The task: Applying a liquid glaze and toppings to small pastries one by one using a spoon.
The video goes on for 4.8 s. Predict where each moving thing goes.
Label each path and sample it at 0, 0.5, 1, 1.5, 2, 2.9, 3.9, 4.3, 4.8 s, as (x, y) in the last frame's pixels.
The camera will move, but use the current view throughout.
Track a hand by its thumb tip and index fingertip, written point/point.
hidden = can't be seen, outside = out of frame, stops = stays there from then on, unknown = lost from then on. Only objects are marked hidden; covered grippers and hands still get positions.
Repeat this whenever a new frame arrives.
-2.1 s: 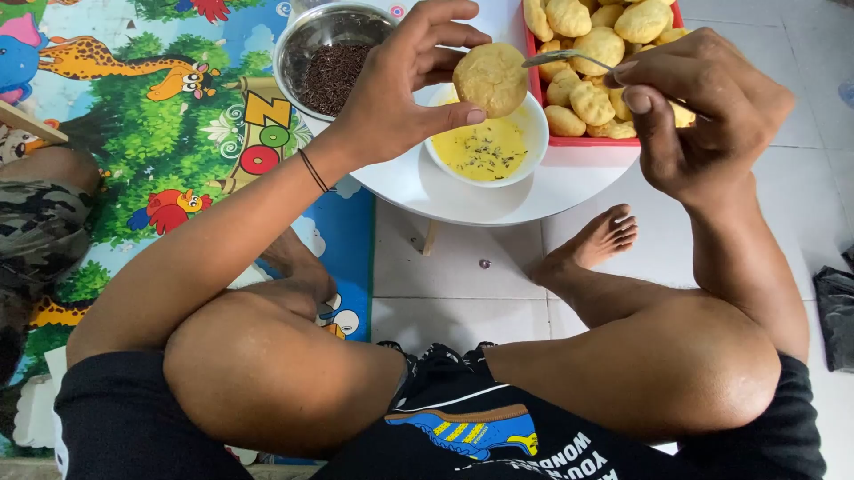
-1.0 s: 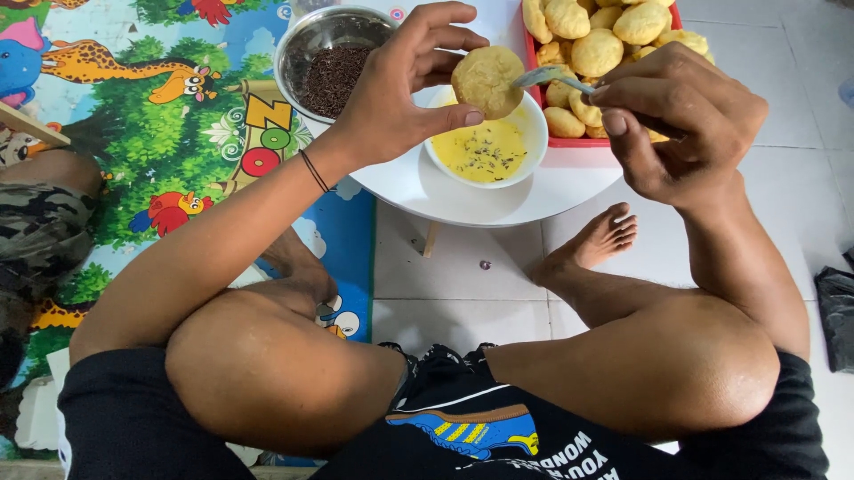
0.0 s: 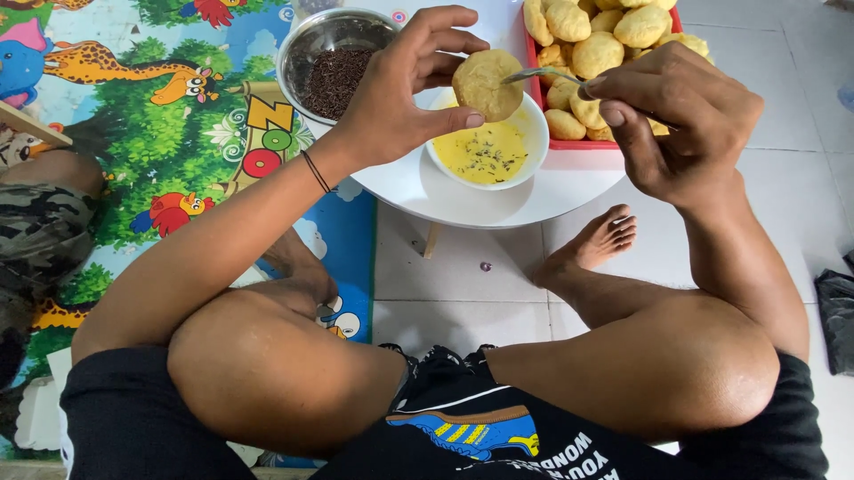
round golden pastry: (487, 85) (480, 100) (469, 97) (467, 119) (461, 139) (458, 152) stops
metal glazing spoon: (576, 80) (598, 73) (558, 94) (544, 105) (545, 107) (543, 106) (540, 113) (543, 110) (561, 84)
left hand: (480, 126)/(471, 23) (466, 134)/(474, 44) (452, 125)/(477, 50) (453, 144)/(470, 68) (442, 165)/(460, 85) (439, 179)/(460, 107) stops
right hand: (600, 94)/(596, 94) (619, 59)/(620, 71) (566, 79)/(572, 81) (548, 92)/(550, 92) (548, 94)/(549, 91) (548, 92)/(550, 89) (543, 98)/(548, 97) (547, 94)/(550, 96) (570, 60)/(576, 62)

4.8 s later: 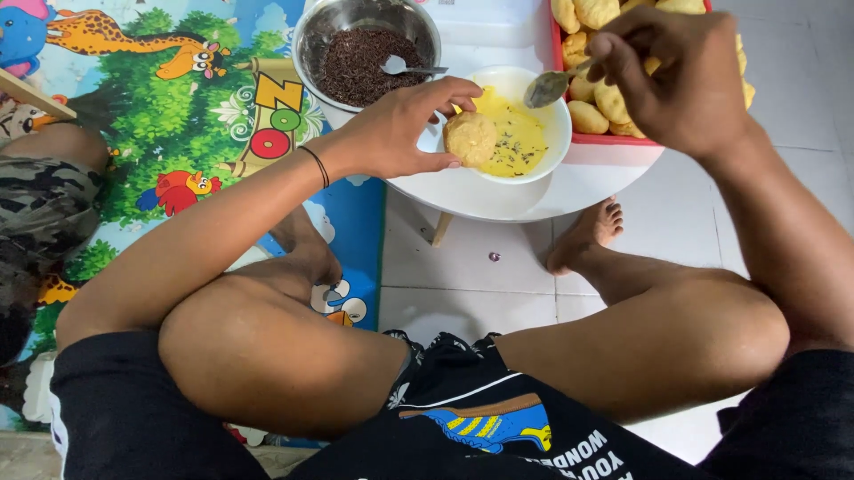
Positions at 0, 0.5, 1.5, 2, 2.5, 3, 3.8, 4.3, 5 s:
metal glazing spoon: (583, 67) (549, 65) (544, 80) (555, 77) (545, 82) (543, 81) (542, 82) (543, 84) (539, 89)
right hand: (593, 41)/(600, 44) (591, 18)/(577, 32) (572, 48)/(563, 62) (583, 44)/(574, 59) (571, 53)/(562, 63) (567, 57)/(562, 65) (561, 62)/(559, 70) (558, 64)/(558, 73) (553, 71)/(555, 74)

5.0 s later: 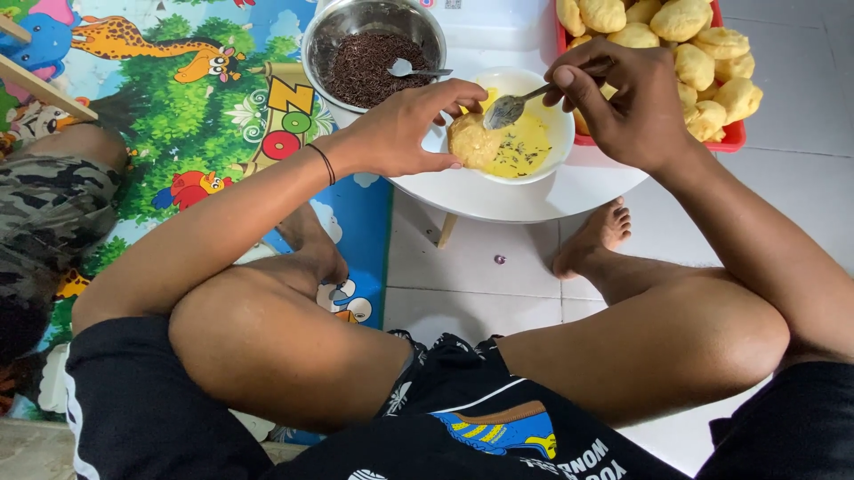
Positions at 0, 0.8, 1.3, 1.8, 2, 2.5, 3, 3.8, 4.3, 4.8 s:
metal glazing spoon: (542, 91) (543, 92) (543, 93) (569, 73) (564, 78) (546, 92) (548, 93) (553, 88) (555, 97) (554, 102)
right hand: (555, 74)/(557, 76) (554, 75)/(556, 78) (554, 78)/(555, 82) (584, 54)/(583, 56) (576, 56)/(576, 64) (550, 76)/(553, 77) (559, 73)/(559, 75) (566, 70)/(565, 69) (562, 77)/(564, 81) (564, 82)/(566, 83)

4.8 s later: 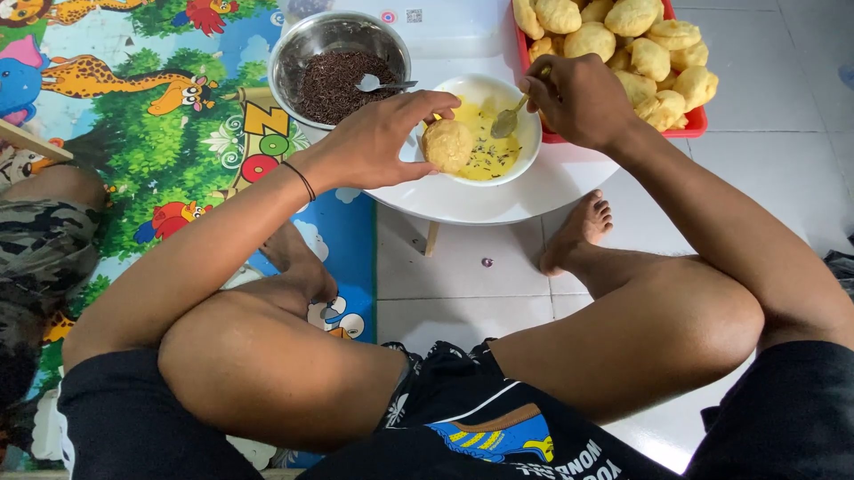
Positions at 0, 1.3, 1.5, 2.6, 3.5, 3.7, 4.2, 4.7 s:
round golden pastry: (447, 145) (446, 147) (447, 144) (451, 122) stops
metal glazing spoon: (522, 101) (514, 97) (514, 104) (533, 66) stops
left hand: (429, 168)/(454, 103) (430, 168)/(453, 105) (428, 167)/(454, 102) (432, 147)/(453, 73) (437, 149)/(456, 77) stops
right hand: (529, 82)/(532, 82) (519, 77)/(522, 84) (519, 86)/(520, 91) (552, 41)/(549, 46) (542, 48)/(544, 54) stops

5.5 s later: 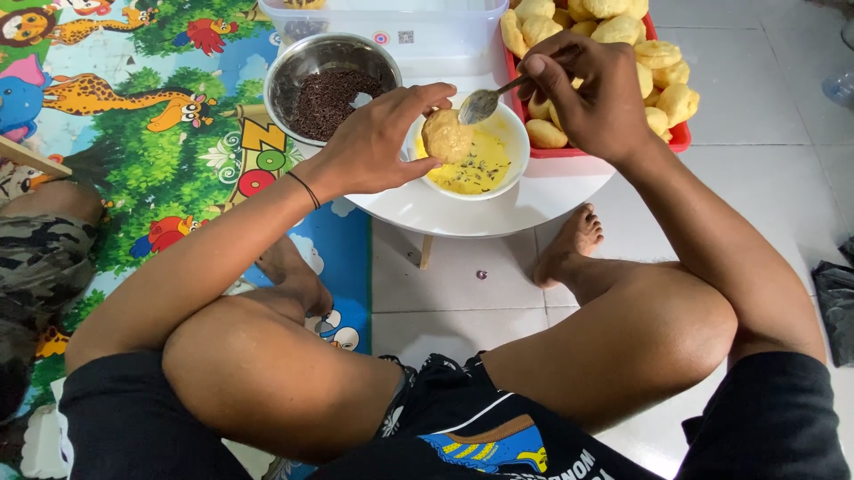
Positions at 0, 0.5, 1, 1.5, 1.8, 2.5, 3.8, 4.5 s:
metal glazing spoon: (519, 81) (523, 70) (513, 106) (508, 114) stops
right hand: (527, 63)/(530, 65) (538, 47)/(540, 51) (524, 94)/(519, 92) (513, 98)/(514, 100) (515, 93)/(515, 95) (515, 95)/(516, 103) stops

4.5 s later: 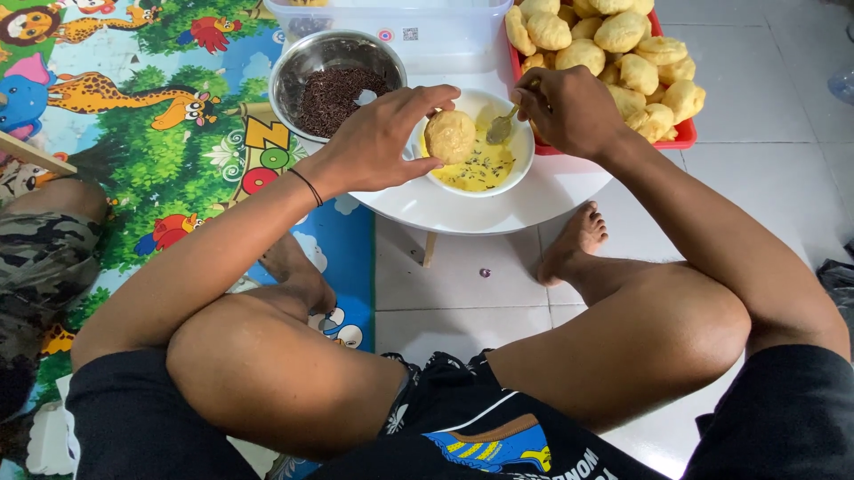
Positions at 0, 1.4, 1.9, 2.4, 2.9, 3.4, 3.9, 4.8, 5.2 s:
metal glazing spoon: (515, 109) (538, 77) (523, 96) (534, 84) (526, 89) (537, 80) (536, 84) (537, 77) (532, 82)
left hand: (434, 159)/(452, 93) (436, 160)/(448, 82) (444, 156)/(444, 72) (445, 155)/(443, 72) (447, 155)/(445, 71) (446, 155)/(441, 71) (444, 154)/(443, 70) (443, 154)/(441, 71) (443, 161)/(447, 77)
right hand: (521, 93)/(522, 100) (561, 49)/(558, 60) (546, 70)/(543, 77) (554, 57)/(554, 65) (547, 65)/(547, 67) (554, 57)/(555, 65) (555, 60)/(556, 68) (552, 55)/(553, 61) (538, 67)/(541, 67)

